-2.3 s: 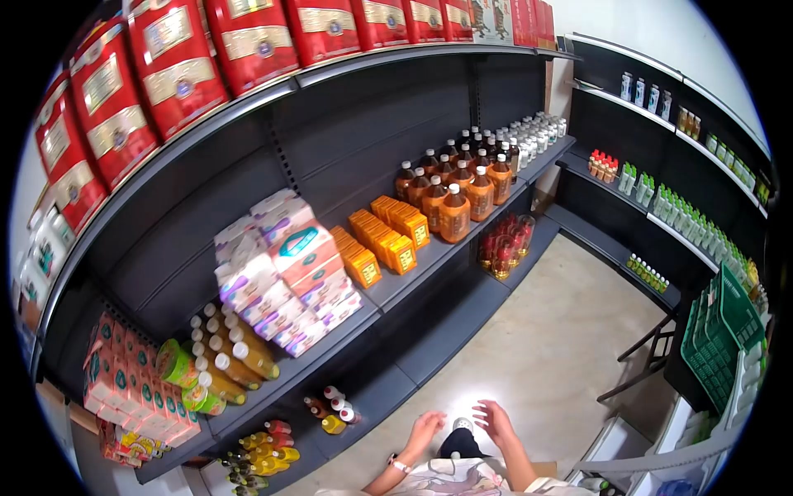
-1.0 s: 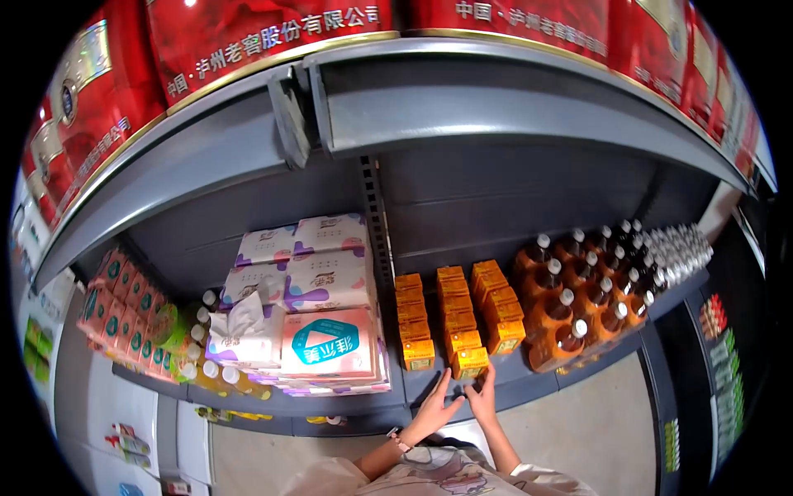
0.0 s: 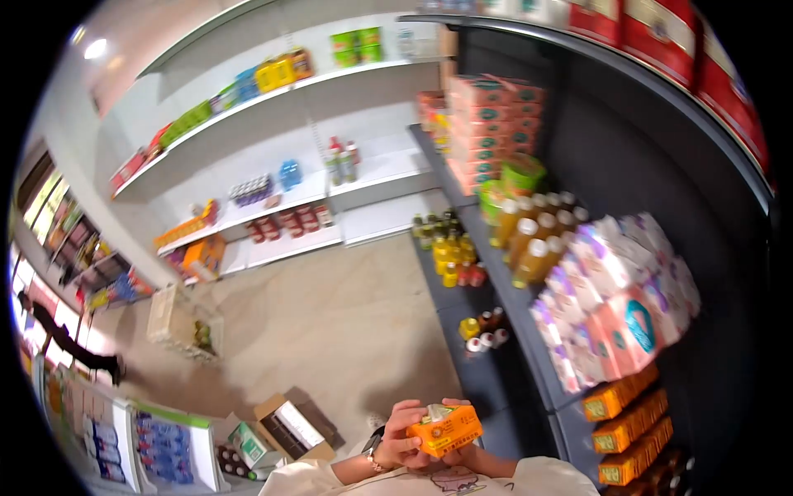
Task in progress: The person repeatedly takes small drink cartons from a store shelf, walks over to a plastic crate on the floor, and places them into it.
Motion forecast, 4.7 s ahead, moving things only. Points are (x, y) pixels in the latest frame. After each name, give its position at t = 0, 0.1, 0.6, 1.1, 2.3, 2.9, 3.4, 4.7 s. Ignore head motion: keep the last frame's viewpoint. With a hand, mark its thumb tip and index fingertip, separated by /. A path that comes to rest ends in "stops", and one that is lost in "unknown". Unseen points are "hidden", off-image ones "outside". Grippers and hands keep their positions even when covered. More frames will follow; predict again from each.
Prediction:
small orange drink carton: (446, 430) (393, 429) (241, 359) (194, 254) (120, 252) (125, 290) (132, 312) (131, 312)
left hand: (433, 450)/(418, 440) (383, 446)/(360, 433) (251, 375)/(227, 362) (211, 281)/(195, 270) (136, 264)/(131, 270) (138, 297)/(141, 303) (142, 316)/(145, 323) (213, 329)/(216, 331)
right hand: (442, 439)/(446, 408) (392, 432)/(395, 398) (244, 360)/(244, 330) (201, 274)/(204, 247) (135, 260)/(136, 256) (140, 297)/(145, 300) (150, 320)/(152, 320) (164, 329)/(167, 333)

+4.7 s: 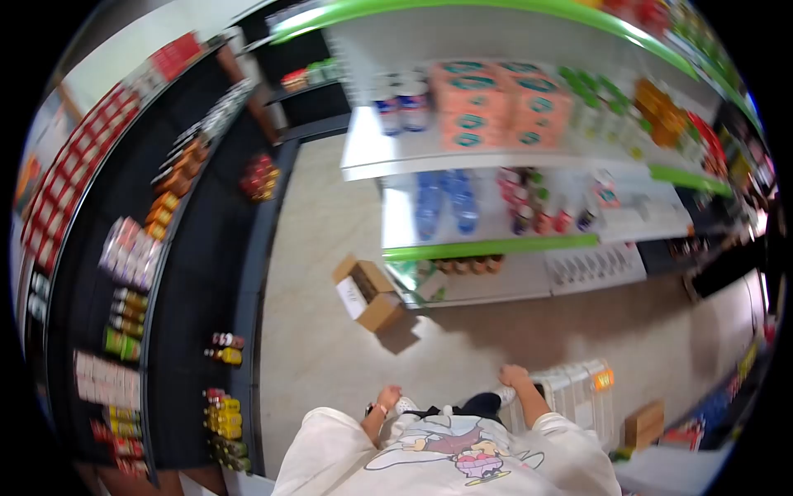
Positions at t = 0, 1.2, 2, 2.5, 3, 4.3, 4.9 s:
small orange drink carton: hidden (157, 232) (157, 232) (157, 232) (157, 233) (162, 303) (181, 365)
left hand: (398, 387)/(401, 388) (274, 388)/(280, 391) (236, 360)/(238, 363) (169, 252)/(168, 251) (152, 225)/(144, 231) (148, 288)/(146, 306) (162, 352)/(171, 368)
right hand: (501, 376)/(500, 372) (317, 309)/(322, 313) (264, 279)/(269, 283) (173, 243)/(173, 242) (151, 223)/(145, 220) (133, 293)/(134, 307) (149, 347)/(151, 369)

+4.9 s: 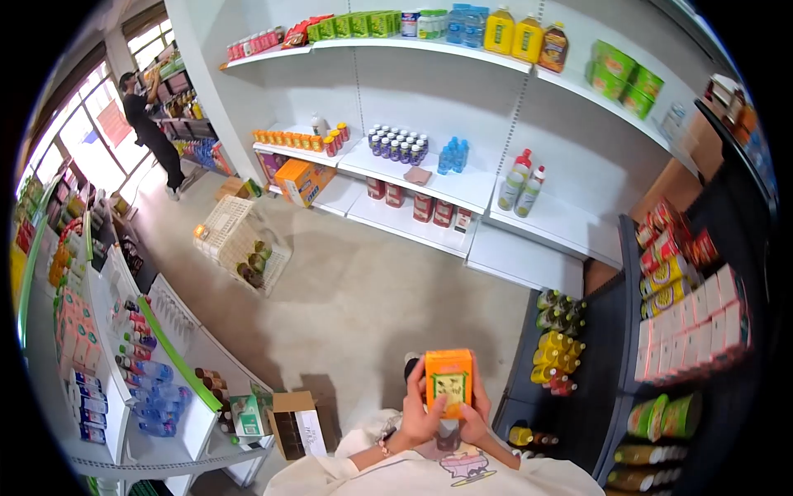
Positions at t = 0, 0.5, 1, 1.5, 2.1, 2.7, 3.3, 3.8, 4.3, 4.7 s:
small orange drink carton: (449, 383) (423, 276) (344, 241) (258, 228) (224, 222) (216, 225) (213, 242) (208, 236) stops
left hand: (443, 394)/(419, 360) (436, 278)/(395, 256) (344, 233)/(305, 222) (256, 221)/(231, 226) (219, 211)/(203, 219) (203, 214)/(206, 221) (203, 236)/(206, 238) (195, 232)/(199, 232) (183, 252)/(183, 254) (231, 246)/(234, 247)
right hand: (464, 403)/(474, 358) (436, 264)/(431, 240) (342, 226)/(336, 210) (247, 210)/(241, 197) (215, 205)/(212, 199) (209, 210)/(211, 211) (206, 233)/(210, 232) (202, 229)/(205, 230) (214, 228)/(216, 231) (247, 199)/(250, 202)

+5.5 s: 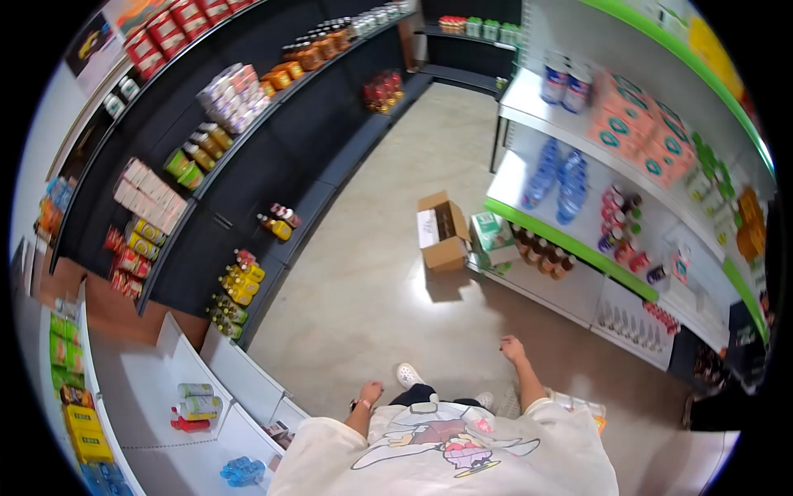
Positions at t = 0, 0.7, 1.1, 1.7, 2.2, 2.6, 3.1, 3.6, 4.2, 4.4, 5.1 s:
small orange drink carton: hidden (282, 80) (282, 80) (282, 80) (282, 80) (282, 80) (281, 78) (286, 92) (264, 155) (265, 175) (256, 278)
left hand: (380, 382)/(382, 385) (348, 369)/(349, 371) (329, 299)/(331, 304) (315, 252)/(314, 256) (288, 176)/(291, 178) (279, 94)/(279, 93) (283, 73)/(274, 75) (283, 88)/(274, 89) (263, 148)/(260, 158) (262, 163)/(260, 174) (249, 271)/(255, 277)
right hand: (502, 344)/(501, 342) (461, 327)/(463, 332) (423, 255)/(425, 258) (406, 215)/(406, 217) (359, 150)/(355, 151) (303, 94)/(296, 93) (282, 72)/(277, 66) (282, 83)/(276, 82) (250, 139)/(242, 149) (254, 156)/(246, 170) (240, 272)/(245, 286)

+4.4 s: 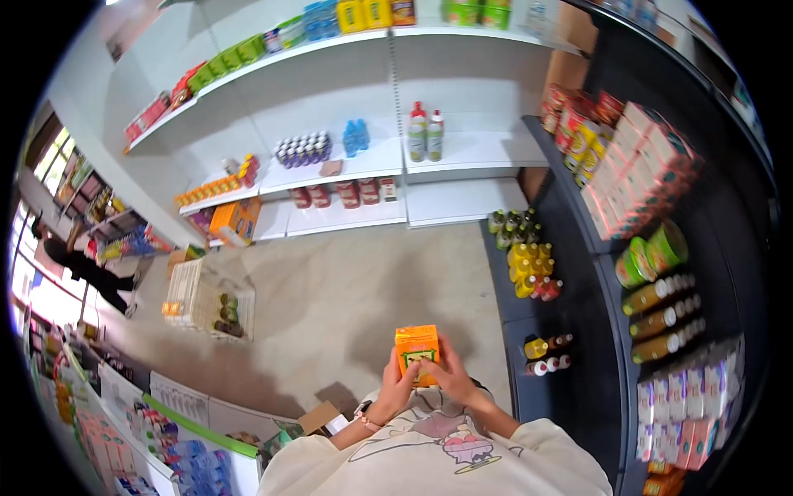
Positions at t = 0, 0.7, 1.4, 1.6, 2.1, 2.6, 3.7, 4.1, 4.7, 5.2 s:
small orange drink carton: (418, 355) (329, 246) (247, 247) (206, 235) (189, 265) (163, 278) (173, 298) (168, 297) (168, 297) hidden
left hand: (417, 363)/(412, 346) (319, 240)/(320, 243) (238, 244)/(243, 249) (199, 233)/(203, 239) (180, 262)/(187, 267) (154, 277)/(161, 280) (166, 304)/(170, 303) (183, 328)/(187, 330) (295, 280)/(297, 278) (291, 289)/(295, 290)
right hand: (425, 361)/(427, 332) (323, 230)/(320, 228) (236, 234)/(238, 237) (198, 226)/(200, 228) (181, 258)/(186, 261) (160, 274)/(164, 276) (172, 296)/(172, 297) (176, 299)/(176, 296) (231, 325)/(234, 330) (248, 344)/(251, 345)

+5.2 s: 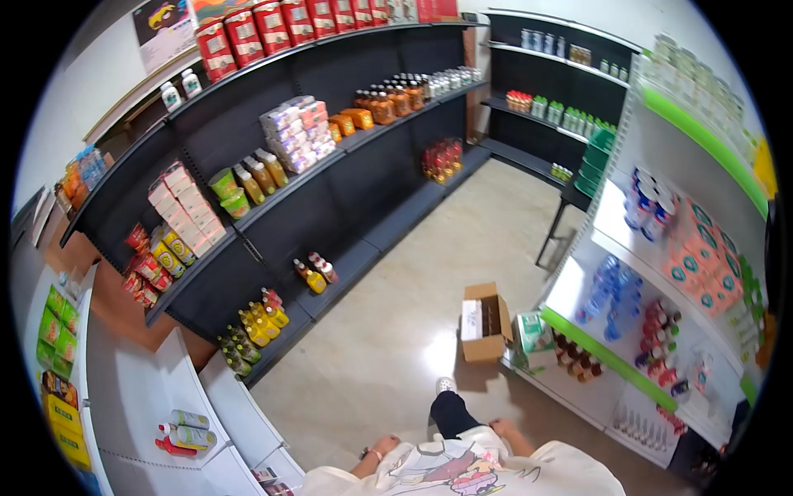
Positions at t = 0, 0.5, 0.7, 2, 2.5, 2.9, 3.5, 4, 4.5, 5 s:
small orange drink carton: (347, 125) (347, 125) (347, 125) (347, 125) (347, 125) (349, 124) (336, 161) (339, 225) (336, 276) (308, 350)
left hand: (399, 441)/(398, 441) (382, 374)/(382, 382) (387, 339)/(389, 345) (347, 95)/(351, 98) (359, 78)/(365, 82) (353, 125)/(351, 127) (344, 153)/(332, 159) (347, 211)/(340, 224) (338, 259)/(336, 274) (308, 341)/(311, 352)
right hand: (489, 423)/(489, 423) (481, 348)/(483, 349) (470, 319)/(471, 322) (392, 204)/(393, 207) (348, 118)/(352, 108) (346, 122)/(349, 116) (342, 154)/(327, 152) (341, 208)/(324, 218) (330, 263)/(326, 274) (297, 340)/(305, 351)

